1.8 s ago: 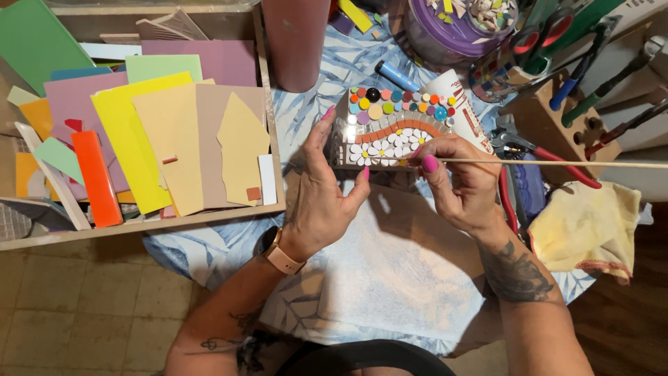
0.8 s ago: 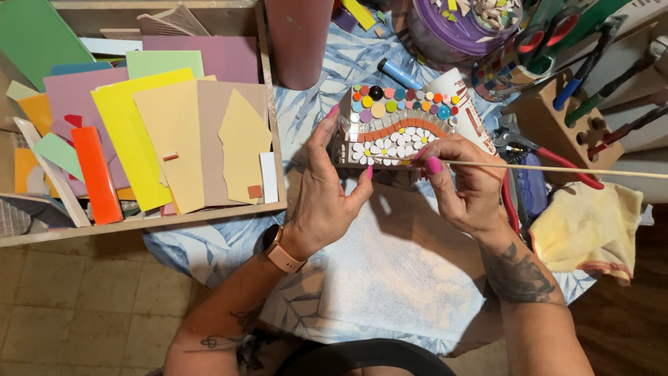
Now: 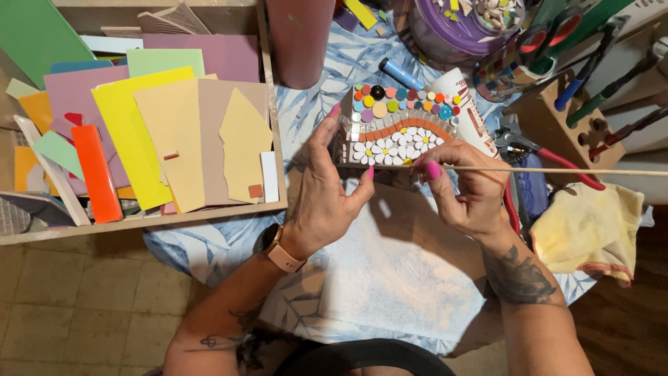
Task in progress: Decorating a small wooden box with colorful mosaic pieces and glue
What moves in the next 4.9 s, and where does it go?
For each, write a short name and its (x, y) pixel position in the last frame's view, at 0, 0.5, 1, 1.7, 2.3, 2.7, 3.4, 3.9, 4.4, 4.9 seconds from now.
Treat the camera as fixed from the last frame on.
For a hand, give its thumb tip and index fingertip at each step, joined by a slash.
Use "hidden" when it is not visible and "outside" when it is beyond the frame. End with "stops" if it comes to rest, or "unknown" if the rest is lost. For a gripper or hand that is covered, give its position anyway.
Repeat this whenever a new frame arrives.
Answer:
long wooden skewer: (527, 169) (525, 170) (523, 171) (515, 174) (513, 174) (511, 175) (515, 182) (514, 182) (514, 181) (540, 139)
left hand: (368, 174)/(330, 115) (367, 173)/(330, 116) (367, 172)/(328, 117) (361, 173)/(328, 115) (359, 172)/(325, 115) (359, 172)/(324, 114) (341, 180)/(325, 114) stops
right hand: (432, 164)/(422, 164) (429, 163)/(421, 165) (429, 162)/(421, 166) (437, 160)/(427, 157) (428, 161)/(420, 158) (428, 163)/(420, 160) (422, 169)/(413, 166) (420, 169)/(415, 167) (422, 170)/(415, 167) (478, 134)/(464, 132)

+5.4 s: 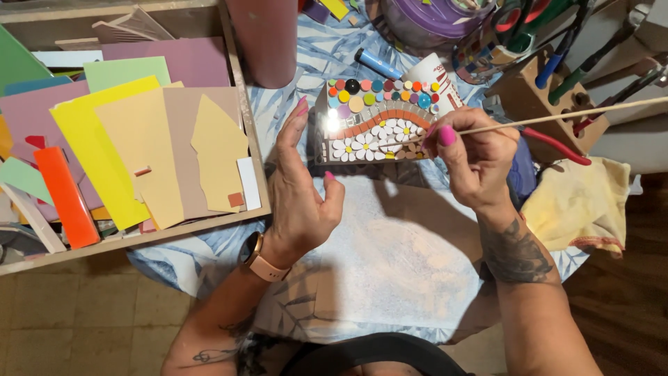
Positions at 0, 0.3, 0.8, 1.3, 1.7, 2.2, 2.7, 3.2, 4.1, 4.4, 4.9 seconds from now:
long wooden skewer: (522, 122) (528, 122) (573, 88) (563, 100) (564, 106) (571, 93) (492, 102) (572, 135) (577, 127) (572, 131) (575, 144)
left hand: (325, 177)/(304, 116) (369, 174)/(336, 133) (371, 174)/(309, 118) (366, 175)/(312, 118) (388, 182)/(342, 140) (384, 178)/(325, 130) (384, 177)/(329, 128) (408, 163)/(379, 130) (407, 158)/(372, 120) (406, 157)/(372, 122) (409, 157)/(382, 131)
right hand: (443, 129)/(429, 137) (444, 132)/(429, 138) (565, 76)/(545, 84) (518, 93)/(506, 97) (489, 116)/(468, 123) (552, 92)/(510, 113) (480, 124)/(484, 144) (479, 150)/(457, 152) (462, 147)/(447, 150) (462, 149)/(446, 150) (470, 156)/(453, 156)

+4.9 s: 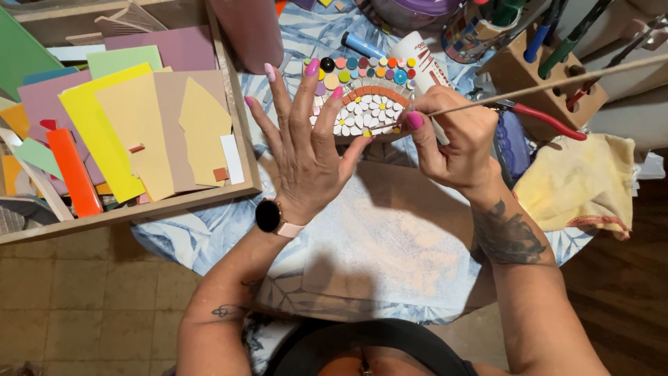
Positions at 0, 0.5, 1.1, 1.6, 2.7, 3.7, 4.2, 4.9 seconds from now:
long wooden skewer: (514, 95) (524, 132) (460, 196) (406, 269) stops
small yellow mosaic tile: (366, 133) (372, 142) (392, 225) (396, 242) hidden hidden hidden hidden
left hand: (375, 126)/(339, 96) (376, 136)/(364, 139) (404, 238)/(387, 232) (399, 266)/(399, 256) (390, 289)/(387, 266) (386, 234)/(385, 227) (394, 243)/(391, 234) (402, 236)/(400, 230)
right hand: (415, 113)/(405, 117) (425, 135)/(410, 134) (470, 222)/(487, 226) (404, 253)/(389, 256) (388, 278)/(394, 270) (430, 294)/(431, 292) (423, 287)/(425, 284) (422, 284)/(423, 282)

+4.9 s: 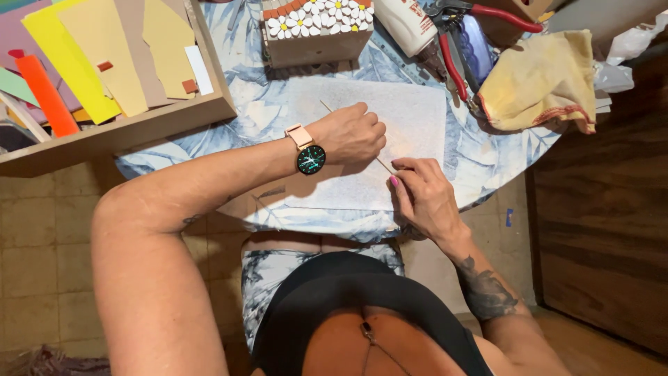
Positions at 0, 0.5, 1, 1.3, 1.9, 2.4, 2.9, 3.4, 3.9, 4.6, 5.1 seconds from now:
long wooden skewer: (381, 162) (391, 154) (456, 110) (472, 124) stops
small yellow mosaic tile: hidden hidden hidden (382, 153) (341, 166) (347, 171) (352, 175) (356, 178) (343, 176) hidden hidden
left hand: (375, 146)/(372, 140) (379, 143)/(382, 135) (379, 140)/(389, 130) (377, 167)/(380, 140) (337, 175)/(339, 159) (339, 225)/(338, 193) (343, 235)/(343, 193) (340, 187)/(343, 161) (339, 184)/(340, 172) (333, 222)/(329, 188) (334, 228)/(330, 187)
right hand: (393, 178)/(395, 178) (402, 170)/(403, 171) (472, 129)/(475, 130) (383, 151)/(372, 153) (347, 158)/(347, 185) (370, 178)/(382, 181) (323, 140)/(334, 143) (362, 176)/(368, 194) (348, 170)/(354, 189) (346, 179)/(352, 177) (351, 182)/(357, 177)

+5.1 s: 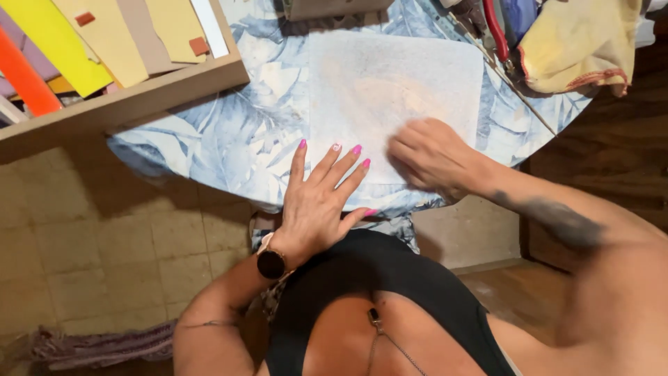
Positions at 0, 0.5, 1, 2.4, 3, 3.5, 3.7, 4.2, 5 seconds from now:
small yellow mosaic tile: hidden hidden (399, 144) hidden (393, 148) (387, 147) stops
left hand: (373, 208)/(367, 164) (376, 212)/(370, 165) (385, 168)/(386, 138) (362, 199)/(358, 164) (384, 171)/(382, 138) (383, 158)/(386, 144) (385, 161)/(385, 148) (360, 193)/(352, 161) (383, 163)/(384, 137)
right hand: (388, 156)/(393, 150) (326, 90)/(337, 89) (409, 144)/(408, 149) (314, 75)/(329, 81) (402, 148)/(403, 157) (393, 143)/(395, 161) (390, 148)/(393, 159) (323, 110)/(334, 110) (391, 145)/(391, 154)

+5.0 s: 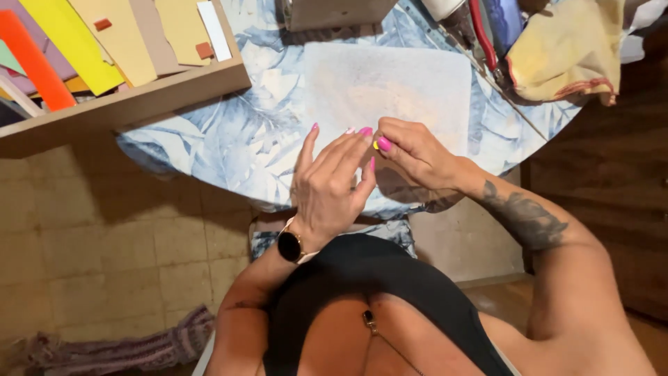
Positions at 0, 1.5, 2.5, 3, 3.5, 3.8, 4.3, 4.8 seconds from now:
left hand: (374, 162)/(373, 136) (352, 193)/(343, 163) (368, 159)/(369, 140) (370, 165)/(364, 147) (356, 192)/(349, 157) (357, 194)/(349, 159) (366, 166)/(365, 143) (363, 169)/(359, 145)
right hand: (382, 147)/(383, 156) (339, 134)/(347, 135) (376, 147)/(379, 160) (387, 146)/(389, 148) (300, 67)/(314, 76) (396, 171)/(399, 164) (378, 149)/(382, 161) (378, 153)/(383, 155)

